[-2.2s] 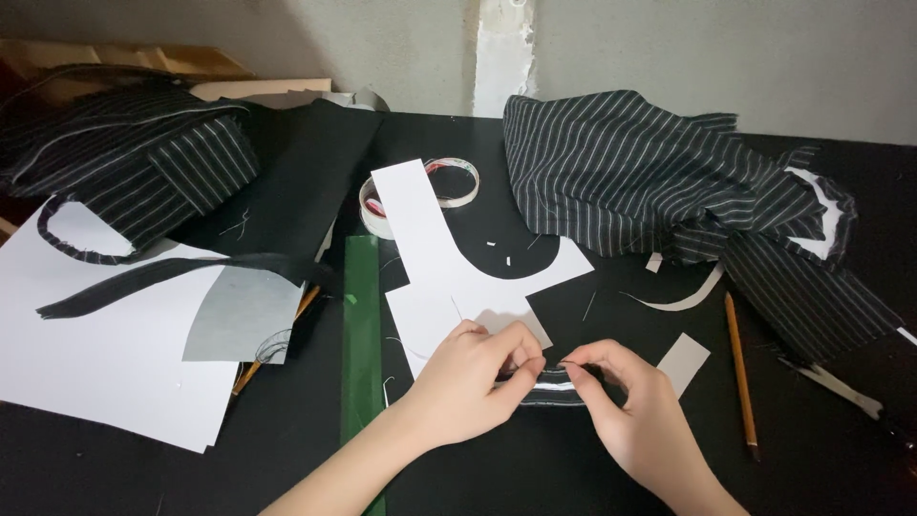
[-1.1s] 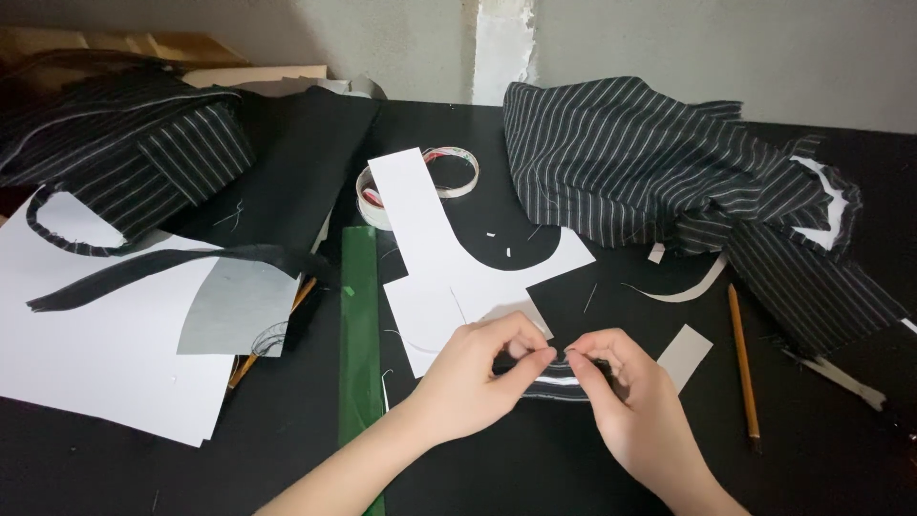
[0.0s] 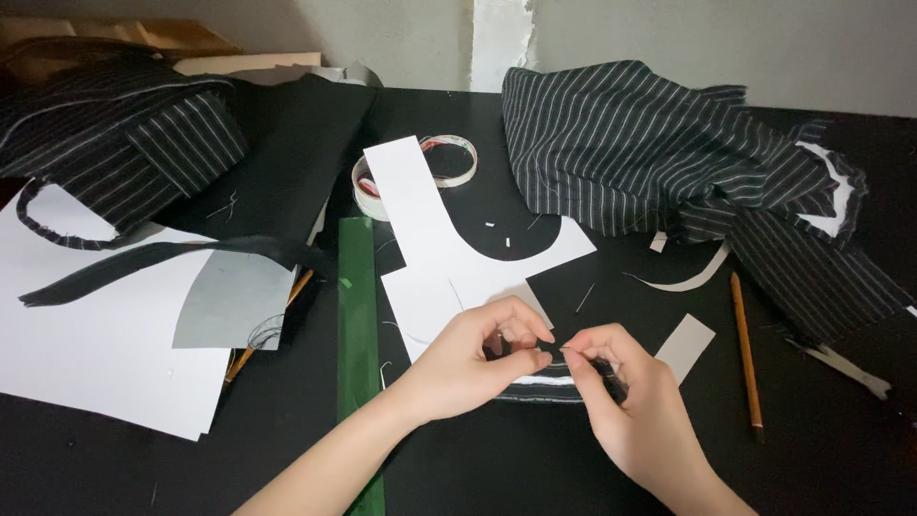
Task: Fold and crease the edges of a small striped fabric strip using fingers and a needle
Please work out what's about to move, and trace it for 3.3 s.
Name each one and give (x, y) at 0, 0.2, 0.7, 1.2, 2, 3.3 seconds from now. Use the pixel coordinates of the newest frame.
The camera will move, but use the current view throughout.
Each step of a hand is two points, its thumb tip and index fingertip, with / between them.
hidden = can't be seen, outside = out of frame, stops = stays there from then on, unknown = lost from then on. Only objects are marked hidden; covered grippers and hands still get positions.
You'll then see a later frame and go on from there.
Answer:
sewing needle with black thread: (585, 298) (585, 298) (585, 298) (585, 298) (585, 298) (570, 315)
left hand: (546, 358)/(548, 346) (546, 354)/(550, 351) (539, 351)/(548, 347) (548, 360)/(550, 356) (544, 352)/(539, 349) (526, 344)/(554, 359)

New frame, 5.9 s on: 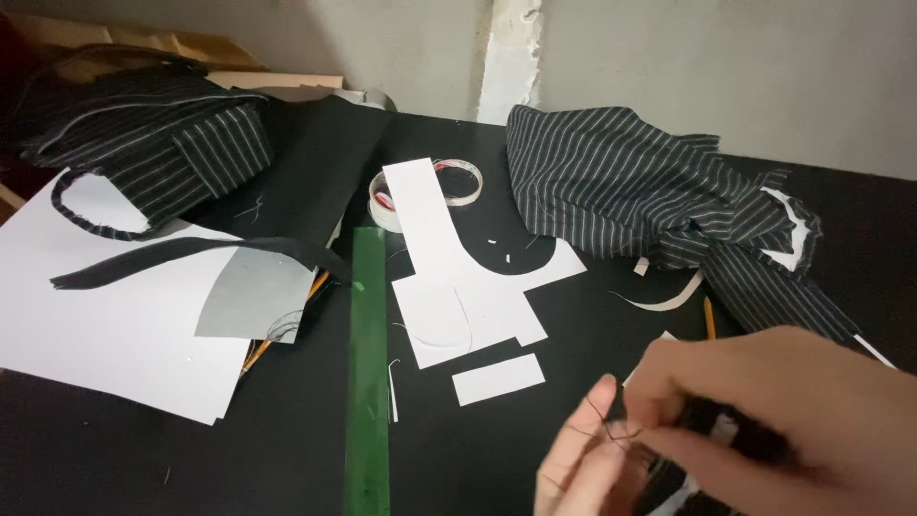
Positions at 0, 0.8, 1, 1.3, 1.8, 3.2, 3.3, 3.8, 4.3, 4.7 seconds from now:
small striped fabric strip: (688, 480) (688, 483) (679, 483) (663, 480) (631, 486) (609, 483) (606, 485) (599, 497) (608, 503) (608, 501)
sewing needle with black thread: hidden (470, 437) (463, 427) (507, 442) (578, 466) (575, 459) (574, 460) (569, 421) (576, 435) (555, 432)
left hand: (621, 448)/(612, 382) (531, 388)/(604, 424) (521, 384)/(582, 442) (539, 400)/(576, 439) (564, 468)/(545, 478) (587, 479)/(527, 504) (584, 478)/(527, 499) (574, 442)/(529, 488) (585, 450)/(581, 500) (558, 453)/(560, 465)
right hand: (661, 436)/(656, 453) (684, 419)/(684, 434) (673, 417)/(672, 437) (650, 417)/(649, 429) (623, 424)/(634, 457) (607, 438)/(611, 459) (604, 438)/(612, 459) (598, 453)/(598, 466) (598, 461)/(604, 477) (583, 443)/(595, 460)

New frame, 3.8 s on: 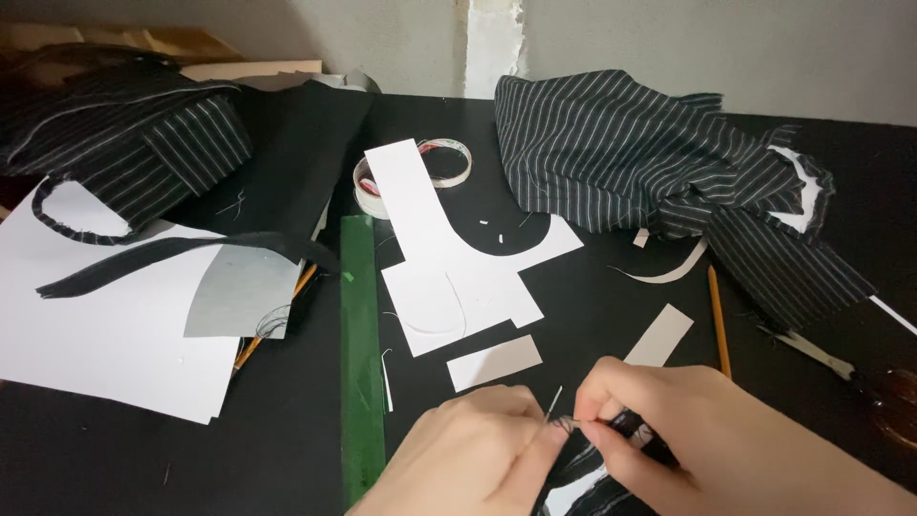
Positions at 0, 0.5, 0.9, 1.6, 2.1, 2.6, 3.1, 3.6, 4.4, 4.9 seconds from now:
small striped fabric strip: (587, 480) (597, 486) (599, 482) (594, 477) (588, 481) (583, 479) (587, 494) (600, 476) (609, 467) (607, 466)
left hand: (558, 424)/(514, 475) (566, 435)/(565, 487) (550, 433)/(553, 445) (539, 414)/(544, 419) (536, 402)/(548, 408) (539, 400)/(542, 424) (466, 369)/(480, 371) (409, 324)/(432, 335) (502, 366)/(474, 349) (523, 420)/(474, 396)
right hand: (585, 434)/(586, 447) (585, 443)/(592, 459) (572, 423)/(585, 440) (570, 419)/(584, 438) (572, 425)/(587, 443) (586, 429)/(608, 450) (593, 449)/(610, 464) (593, 425)/(602, 451) (603, 406)/(609, 436) (603, 398)/(615, 430)

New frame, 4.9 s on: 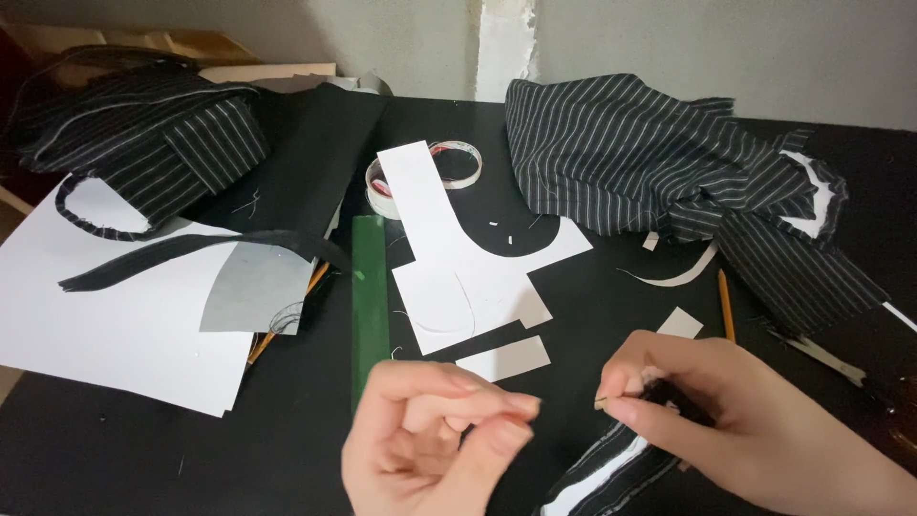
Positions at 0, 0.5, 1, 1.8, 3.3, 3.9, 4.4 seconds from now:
small striped fabric strip: (613, 466) (602, 474) (591, 476) (591, 469) (592, 470) (610, 452) (597, 459)
sewing needle with black thread: hidden (573, 425) (571, 417) hidden (574, 376) (578, 425) (580, 425)
left hand: (531, 415)/(484, 392) (610, 442)/(546, 395) (590, 437)/(566, 400) (474, 323)/(482, 332) (590, 365)/(565, 361) (608, 459)/(603, 409) (581, 436)/(587, 406)
right hand: (610, 399)/(622, 431) (601, 404)/(609, 432) (603, 435)/(599, 439) (598, 430)/(593, 433) (601, 422)/(606, 441) (613, 412)/(606, 434) (614, 417)/(610, 433)

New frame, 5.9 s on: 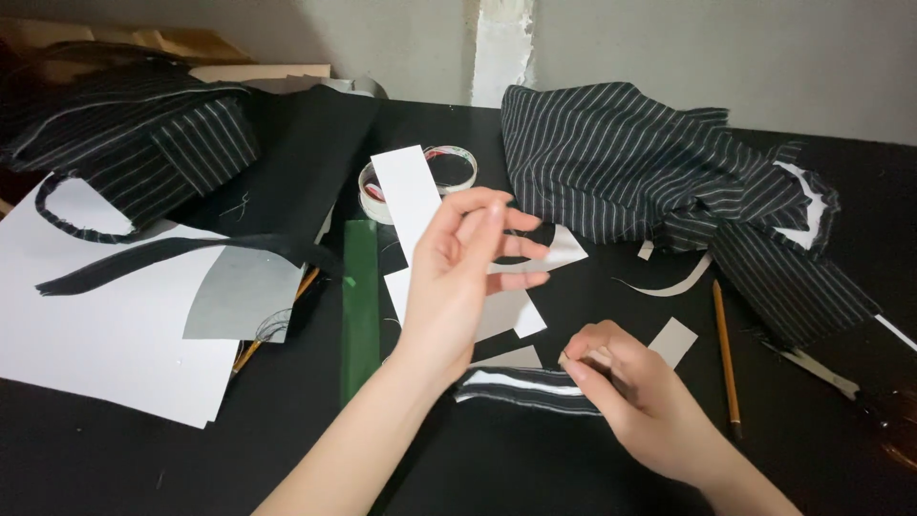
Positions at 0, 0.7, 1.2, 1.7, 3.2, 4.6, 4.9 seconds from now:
small striped fabric strip: (537, 388) (543, 382) (539, 381) (546, 378) (549, 403) (534, 369) (541, 359)
sewing needle with black thread: hidden hidden hidden hidden (546, 349) (539, 331) (551, 339)
left hand: (500, 207)/(513, 203) (532, 285)/(538, 289) (532, 296)/(533, 297) (547, 322)/(554, 297) (550, 339)/(557, 316) (527, 334)/(537, 321) (541, 336)/(550, 320)
right hand: (573, 365)/(567, 370) (581, 370)/(575, 366) (578, 364)/(571, 366) (582, 364)/(575, 362) (558, 361)/(560, 355) (550, 350)/(554, 358) (562, 344)/(563, 357)

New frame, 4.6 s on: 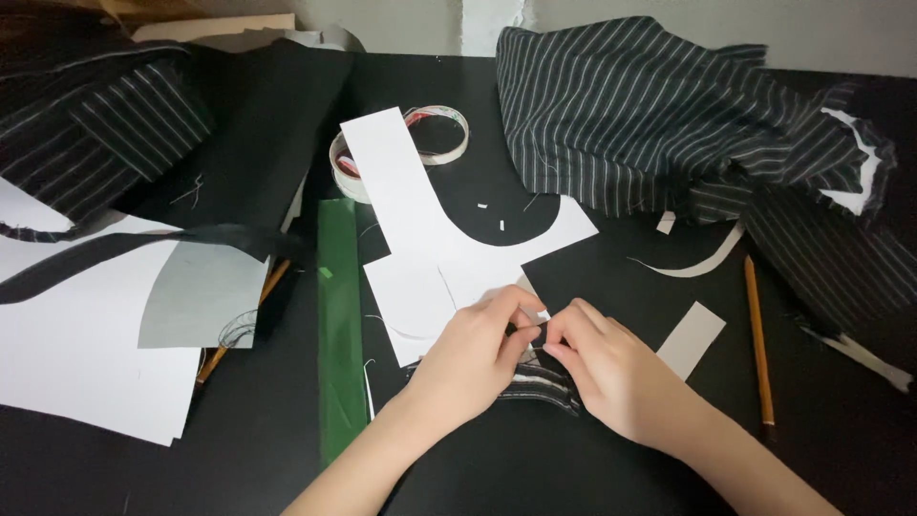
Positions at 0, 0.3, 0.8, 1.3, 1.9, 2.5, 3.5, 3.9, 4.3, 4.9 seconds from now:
small striped fabric strip: (533, 387) (541, 384) (565, 419) (565, 419) (565, 419) (613, 417) (581, 414) (566, 408) (564, 397) (581, 427)
sewing needle with black thread: (542, 327) (555, 339) (639, 291) (746, 230) (738, 230) (827, 210) (874, 213) (851, 218) stops
left hand: (527, 332)/(538, 317) (543, 338)/(554, 317) (559, 349)/(559, 311) (549, 335)/(564, 311) (548, 356)/(577, 340) (575, 401)/(605, 356) (553, 394)/(543, 401) (556, 392)/(557, 393) (552, 360)/(552, 402) (564, 390)/(562, 416)
right hand: (554, 348)/(559, 357) (568, 343)/(570, 358) (617, 311)/(604, 314) (737, 257)/(730, 261) (724, 252)/(717, 258) (809, 228)/(806, 229) (872, 222)/(859, 232) (850, 228)/(841, 247) (846, 229)/(838, 248) (846, 235)/(859, 267)

